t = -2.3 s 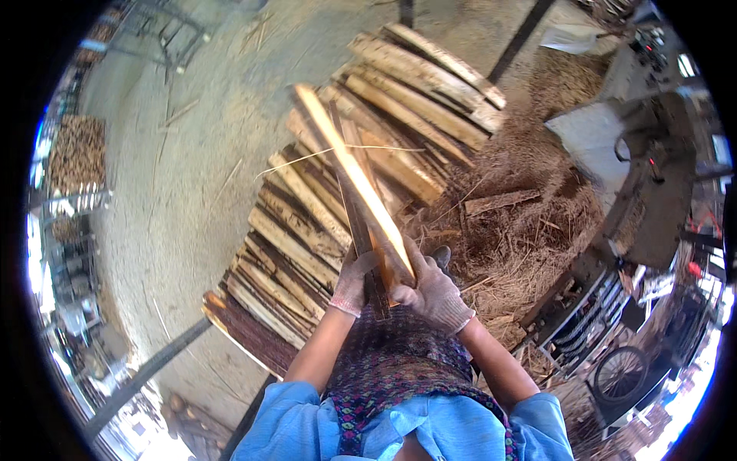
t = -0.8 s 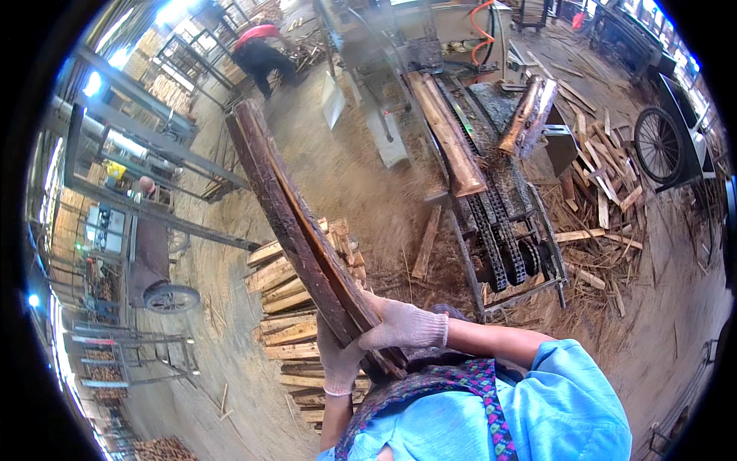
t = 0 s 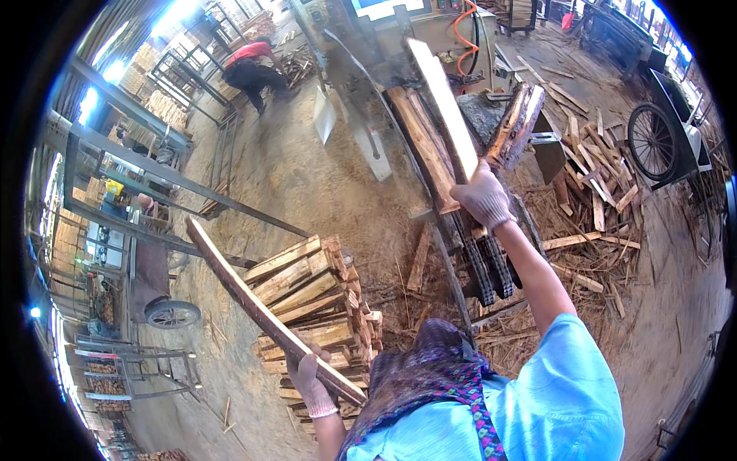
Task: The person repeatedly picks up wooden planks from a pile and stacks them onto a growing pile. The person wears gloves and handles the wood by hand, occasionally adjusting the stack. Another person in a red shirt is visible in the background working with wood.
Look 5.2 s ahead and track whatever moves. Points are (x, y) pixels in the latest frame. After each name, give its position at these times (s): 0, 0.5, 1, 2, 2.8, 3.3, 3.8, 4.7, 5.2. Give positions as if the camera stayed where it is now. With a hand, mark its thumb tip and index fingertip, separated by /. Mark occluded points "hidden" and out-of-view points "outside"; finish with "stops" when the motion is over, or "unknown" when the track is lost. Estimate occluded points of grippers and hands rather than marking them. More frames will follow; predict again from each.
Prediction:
pale sawn plank: (444, 115) (426, 148) (421, 150) (440, 178) (419, 148) (413, 229) stops
narrow bark-edged plank: (267, 319) (260, 362) (263, 359) (332, 216) (291, 264) (406, 160) (420, 133) hidden hidden
left hand: (312, 354)/(298, 335) (298, 387)/(289, 371) (289, 383)/(289, 371) (387, 292)/(364, 272) (328, 321)/(320, 302) (351, 313)/(330, 287) (353, 426)/(351, 425) (383, 418)/(383, 420) (363, 409)/(368, 408)
right hand: (459, 190)/(483, 170) (428, 133)/(448, 131) (422, 139)/(442, 122) (441, 282)/(447, 253) (441, 199)/(446, 176) (471, 244)/(481, 212) (469, 198)/(471, 173) (411, 307)/(403, 283) (350, 325)/(372, 303)

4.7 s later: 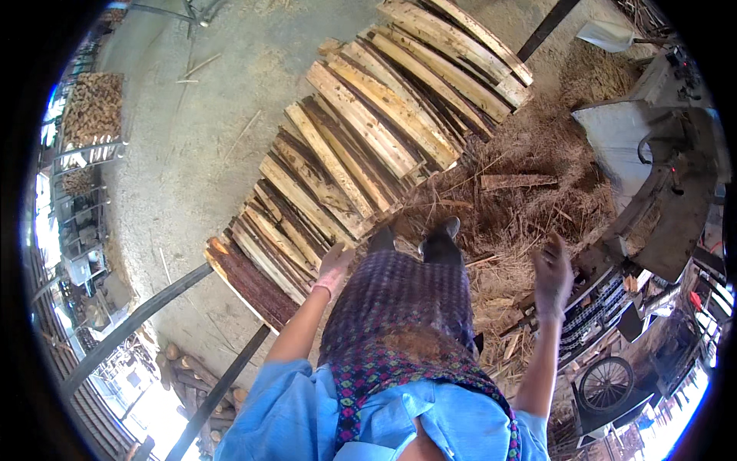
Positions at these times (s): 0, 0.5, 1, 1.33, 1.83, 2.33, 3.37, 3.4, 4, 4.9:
bunch of yellowish knotty planks: (391, 109) (391, 108) (363, 155) (366, 175) (366, 173) (385, 192) (508, 185) (510, 184) (541, 180) (551, 199)
left hand: (353, 250)/(343, 243) (356, 230)/(353, 225) (363, 172)/(366, 177) (360, 191)/(360, 189) (365, 186)/(363, 183) (388, 239)/(378, 217) (502, 292)/(496, 216) (505, 293)/(499, 215) (486, 268)/(504, 202) (448, 235)/(462, 155)
right hand: (534, 254)/(553, 233) (442, 149)/(473, 162) (396, 231)/(397, 226) (379, 214)/(367, 218) (360, 235)/(402, 209) (392, 213)/(386, 215) (512, 228)/(487, 196) (510, 234)/(493, 193) (518, 230)/(532, 212) (545, 229)/(559, 217)

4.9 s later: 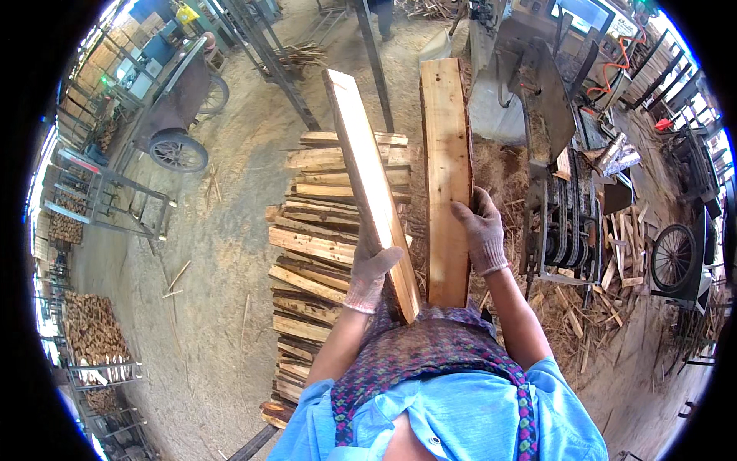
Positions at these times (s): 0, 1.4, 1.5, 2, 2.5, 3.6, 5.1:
bunch of yellowish knotty planks: (438, 184) (457, 183) (450, 178) (456, 164) (615, 173) (552, 128) hidden
left hand: (401, 251)/(380, 210) (424, 225)/(408, 198) (430, 219)/(418, 193) (463, 223)/(418, 188) (552, 255)/(550, 184) (424, 248)/(408, 247) (371, 311)/(368, 314)
right hand: (455, 203)/(459, 190) (476, 196)/(470, 191) (472, 193)/(465, 187) (478, 192)/(469, 191) (599, 200)/(602, 200) (545, 123)/(552, 134) (400, 171)/(413, 173)

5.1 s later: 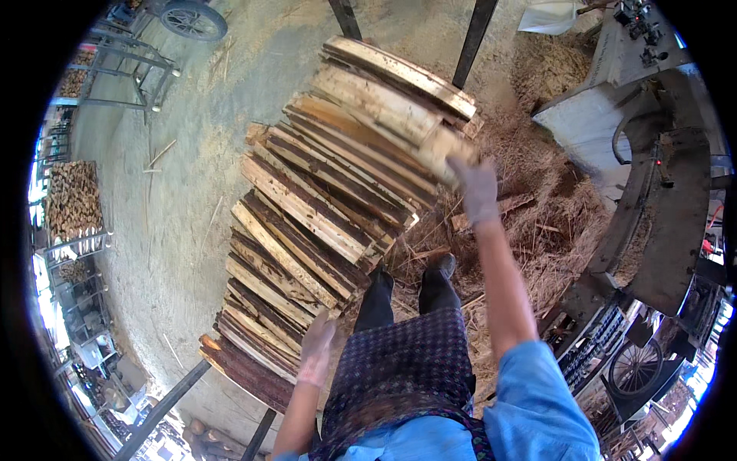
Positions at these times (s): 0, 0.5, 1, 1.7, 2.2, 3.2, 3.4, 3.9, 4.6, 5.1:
bunch of dark bark-edged planks: (386, 141) (409, 207) (403, 232) (490, 230) (695, 302) (640, 235) (617, 295) (640, 320) hidden hidden
wide pale speckled planks: (378, 101) (378, 101) (378, 101) (378, 101) (378, 101) (378, 101) (378, 101) (378, 101) (357, 130) (364, 130)
long pale bark-edged planks: (402, 74) (402, 74) (402, 74) (402, 74) (402, 74) (402, 74) (402, 74) (402, 74) (385, 63) (385, 81)
left hand: (329, 322)/(327, 312) (396, 229)/(427, 231) (407, 263)/(414, 255) (427, 280)/(410, 255) (544, 428)/(586, 369) (336, 313)/(331, 297) (375, 298)/(356, 273) (375, 206)/(362, 211) (378, 175)/(372, 174) (389, 180)/(383, 177)
right hand: (447, 161)/(464, 165) (418, 308)/(445, 292) (412, 224)/(397, 233) (465, 280)/(494, 256) (588, 394)/(628, 332) (644, 233)/(644, 236) (654, 243)/(652, 235) (530, 317)/(556, 289) (430, 111)/(441, 69) (413, 126)/(430, 107)

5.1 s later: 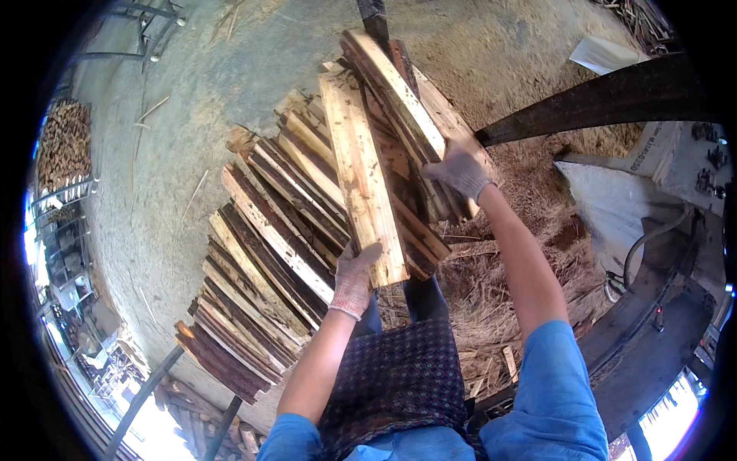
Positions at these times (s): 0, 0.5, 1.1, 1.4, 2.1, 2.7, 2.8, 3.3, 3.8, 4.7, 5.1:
wide pale speckled planks: (362, 175) (360, 193) (350, 256) (367, 280) (382, 414) (440, 447) (440, 439) (517, 429) outside outside (614, 333)
long pale bark-edged planks: (403, 109) (396, 184) (405, 267) (585, 448) (618, 357) (609, 331) (607, 330) outside outside outside hidden
left hand: (379, 244)/(374, 230) (394, 269)/(388, 248) (362, 353)/(363, 325) (353, 400)/(346, 347) outside/(346, 433) outside outside outside outside outside (321, 382)/(313, 351)
right hand: (423, 172)/(449, 146) (386, 256)/(404, 231) (381, 354)/(426, 319) outside/(506, 436) (608, 359)/(604, 358) (631, 322)/(624, 323) (630, 318)/(625, 315) outside outside/(526, 456) outside (622, 335)/(618, 334)

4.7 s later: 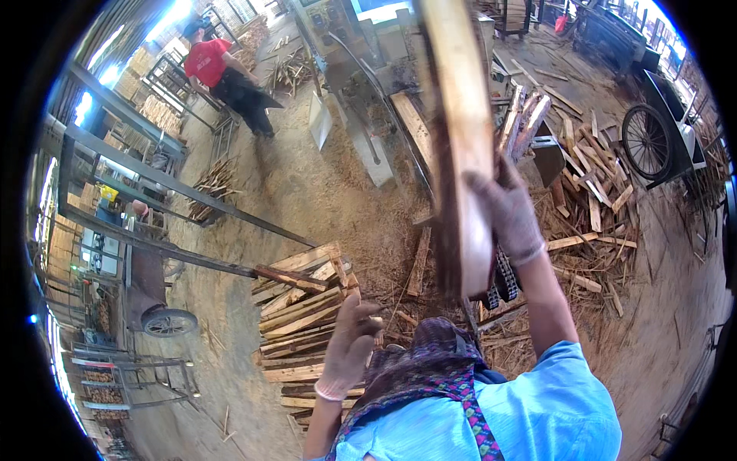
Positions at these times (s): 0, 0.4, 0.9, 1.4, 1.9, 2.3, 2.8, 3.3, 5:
wide pale speckled planks: (463, 138) (425, 159) (479, 180) stops
pinkish planks with reddish bark: (295, 372) (295, 372) (295, 372) (295, 372) (291, 377) (295, 392) (306, 392) (291, 389) (343, 221)
left hand: (376, 337)/(360, 296) (346, 390)/(340, 386) (363, 402)/(370, 401) (352, 389)/(357, 391) (329, 362)/(334, 380) (333, 392)/(347, 385) (345, 399)/(356, 393) (349, 397)/(350, 398) (366, 327)/(338, 319)
right hand: (464, 178)/(472, 151) (419, 153)/(441, 149) (463, 136)/(466, 114) (360, 357)/(357, 333) (350, 378)/(351, 363) (347, 400)/(351, 389) (349, 394)/(360, 393) (358, 404)/(353, 368) (376, 310)/(395, 254)

